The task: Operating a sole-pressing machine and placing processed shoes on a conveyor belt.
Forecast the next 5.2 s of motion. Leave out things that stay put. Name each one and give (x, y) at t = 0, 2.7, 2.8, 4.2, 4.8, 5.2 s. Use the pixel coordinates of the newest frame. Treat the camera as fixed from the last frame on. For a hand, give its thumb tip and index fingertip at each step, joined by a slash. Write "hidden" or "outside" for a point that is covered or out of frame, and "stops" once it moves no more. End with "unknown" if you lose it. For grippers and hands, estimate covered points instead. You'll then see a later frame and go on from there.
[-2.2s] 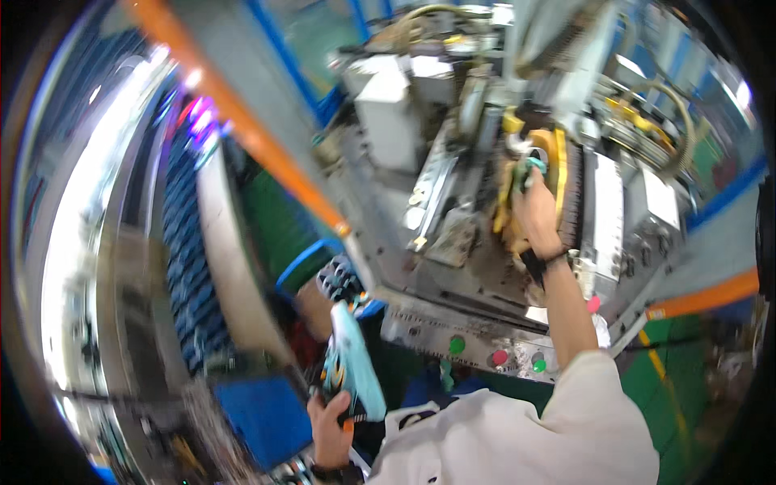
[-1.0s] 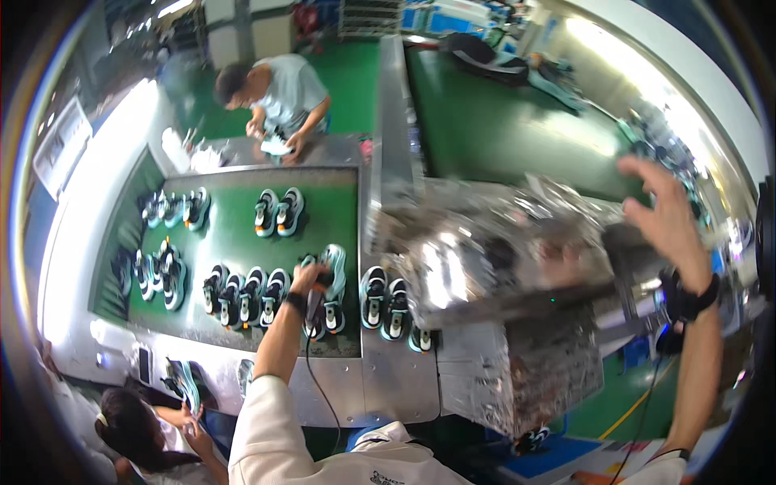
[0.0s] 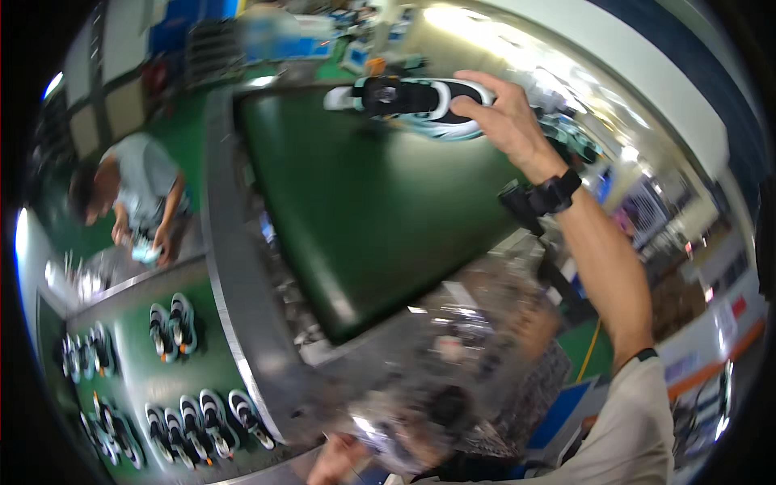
black and turquoise sneaker: (418, 107) outside outside hidden hidden hidden
black and turquoise sneaker: hidden outside outside (282, 394) hidden hidden
black and turquoise sneaker: hidden hidden hidden (524, 140) (557, 413) (569, 460)
left hand: (357, 447)/(362, 432) outside outside (306, 415)/(278, 408) (505, 466)/(523, 458) (598, 474)/(596, 472)
right hand: (449, 109)/(448, 82) outside outside (531, 151)/(534, 154) (607, 404)/(635, 358) outside/(620, 479)

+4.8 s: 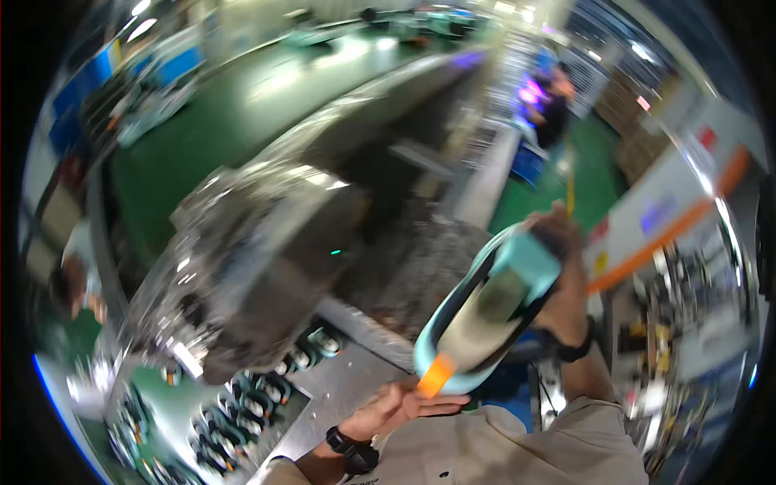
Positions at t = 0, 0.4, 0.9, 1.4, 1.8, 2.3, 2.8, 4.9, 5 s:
black and turquoise sneaker: (487, 309) (552, 356) (605, 460) (604, 482) (612, 418) (622, 399) (620, 399) hidden hidden
black and turquoise sneaker: hidden hidden (651, 434) (624, 401) (639, 408) (618, 373) (610, 385) (224, 384) (212, 358)
left hand: (393, 387)/(452, 372) (580, 374)/(582, 369) (629, 440)/(625, 435) (610, 412)/(612, 397) (617, 405)/(614, 406) (592, 370)/(585, 365) (583, 385)/(578, 378) (237, 381)/(239, 382) (217, 368)/(220, 370)
right hand: (509, 292)/(534, 223) (599, 423)/(616, 376) (620, 471)/(626, 471) (623, 481)/(627, 484) (638, 412)/(639, 418) (628, 401)/(633, 402) (533, 408)/(538, 403) (251, 112)/(222, 76) (210, 82)/(194, 49)

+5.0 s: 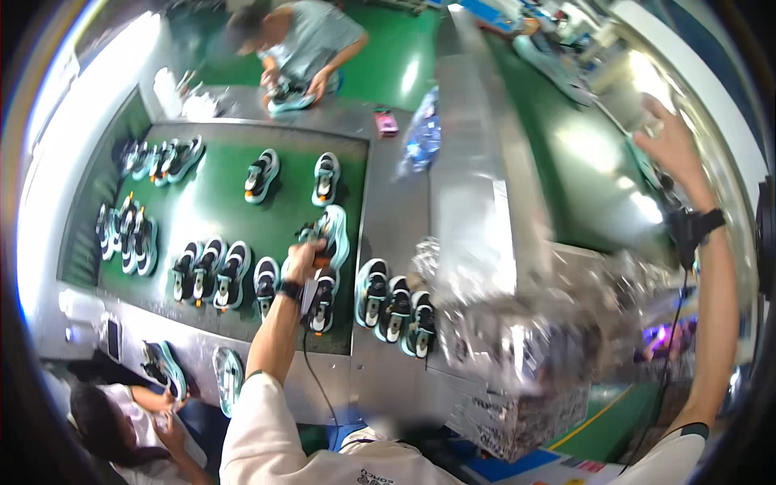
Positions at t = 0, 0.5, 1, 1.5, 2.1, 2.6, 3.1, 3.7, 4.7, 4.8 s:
black and turquoise sneaker: (327, 239) (308, 180) hidden hidden hidden hidden hidden (419, 385) hidden hidden
black and turquoise sneaker: (650, 167) (555, 67) (679, 336) outside hidden outside outside outside hidden hidden
black and turquoise sneaker: hidden hidden hidden hidden outside outside outside outside (305, 311) (304, 312)
left hand: (315, 247)/(314, 250) (321, 198)/(307, 191) (412, 390)/(428, 382) outside outside outside outside outside (327, 319)/(311, 303) (328, 318)/(312, 303)
right hand: (632, 131)/(637, 92) (572, 70)/(578, 66) (695, 353)/(713, 309) outside unknown

